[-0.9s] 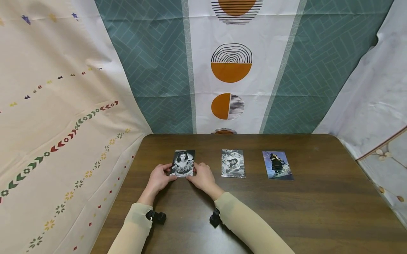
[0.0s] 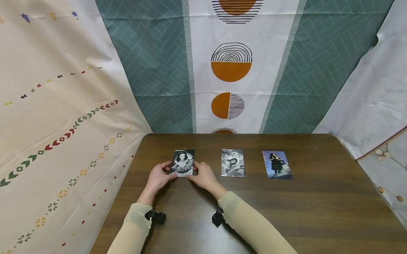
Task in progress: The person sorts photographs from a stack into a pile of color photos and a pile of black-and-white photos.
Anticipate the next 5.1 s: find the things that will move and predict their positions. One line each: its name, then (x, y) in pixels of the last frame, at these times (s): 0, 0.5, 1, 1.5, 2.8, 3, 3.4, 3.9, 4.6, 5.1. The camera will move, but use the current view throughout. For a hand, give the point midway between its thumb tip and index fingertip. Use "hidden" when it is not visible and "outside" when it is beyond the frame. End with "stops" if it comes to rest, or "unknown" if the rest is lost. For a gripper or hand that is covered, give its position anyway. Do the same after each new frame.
light black-and-white photo of a reclining woman: (233, 163) (233, 163) (233, 163) (233, 163) (233, 162) (233, 162) (233, 162) (233, 158) (231, 150) (225, 152)
left hand: (172, 169) (181, 162) (203, 162) (220, 167) (224, 167) (224, 167) (224, 166) (224, 162) (220, 153) (215, 155)
right hand: (189, 169) (204, 163) (221, 161) (235, 162) (240, 166) (240, 166) (240, 166) (241, 161) (239, 154) (232, 157)

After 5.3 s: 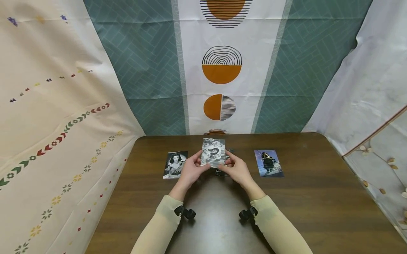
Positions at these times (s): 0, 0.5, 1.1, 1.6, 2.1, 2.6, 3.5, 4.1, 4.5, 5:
light black-and-white photo of a reclining woman: (213, 152) (202, 154) (189, 160) (179, 162) (176, 163) stops
left hand: (204, 158) (193, 161) (180, 166) (170, 170) (166, 170) (166, 171) (165, 172) (166, 168) (178, 165) (212, 167)
right hand: (220, 158) (209, 161) (195, 165) (184, 168) (181, 169) (180, 169) (181, 170) (186, 169) (209, 167) (233, 165)

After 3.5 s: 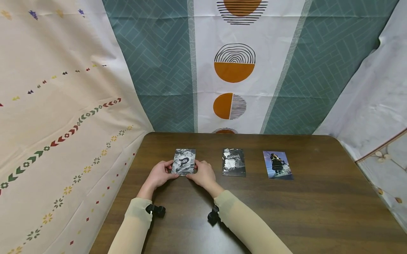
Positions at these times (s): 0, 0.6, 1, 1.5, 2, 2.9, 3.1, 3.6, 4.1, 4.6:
left hand: (173, 168) (174, 165) (187, 162) (220, 166) (222, 165) (223, 165) (223, 165) (223, 164) stops
right hand: (189, 168) (194, 167) (217, 166) (242, 165) (243, 166) (242, 166) (242, 166) (243, 165) (242, 163) (243, 162)

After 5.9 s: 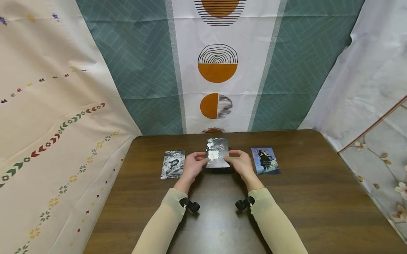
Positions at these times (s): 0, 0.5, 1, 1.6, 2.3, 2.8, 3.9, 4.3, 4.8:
dark glossy black-and-white photo: (218, 152) (206, 155) (196, 157) (183, 158) (173, 161) stops
left hand: (206, 157) (194, 159) (185, 162) (172, 163) (161, 165) stops
right hand: (225, 155) (213, 158) (203, 160) (191, 160) (180, 164) (180, 166) stops

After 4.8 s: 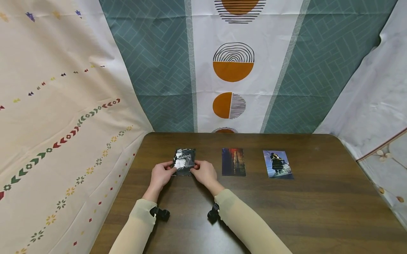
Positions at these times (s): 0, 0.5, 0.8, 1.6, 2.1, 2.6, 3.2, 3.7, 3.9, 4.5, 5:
left hand: (172, 166) (172, 163) (175, 161) (211, 161) (220, 164) stops
right hand: (190, 166) (193, 165) (202, 162) (237, 160) (244, 163) stops

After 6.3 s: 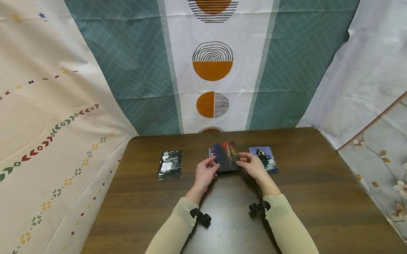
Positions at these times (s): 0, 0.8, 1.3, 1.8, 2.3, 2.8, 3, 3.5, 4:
dark red and blue color photo: (227, 156) (253, 157) (263, 157) stops
left hand: (216, 161) (243, 163) (253, 162) stops
right hand: (236, 158) (262, 158) (274, 159) stops

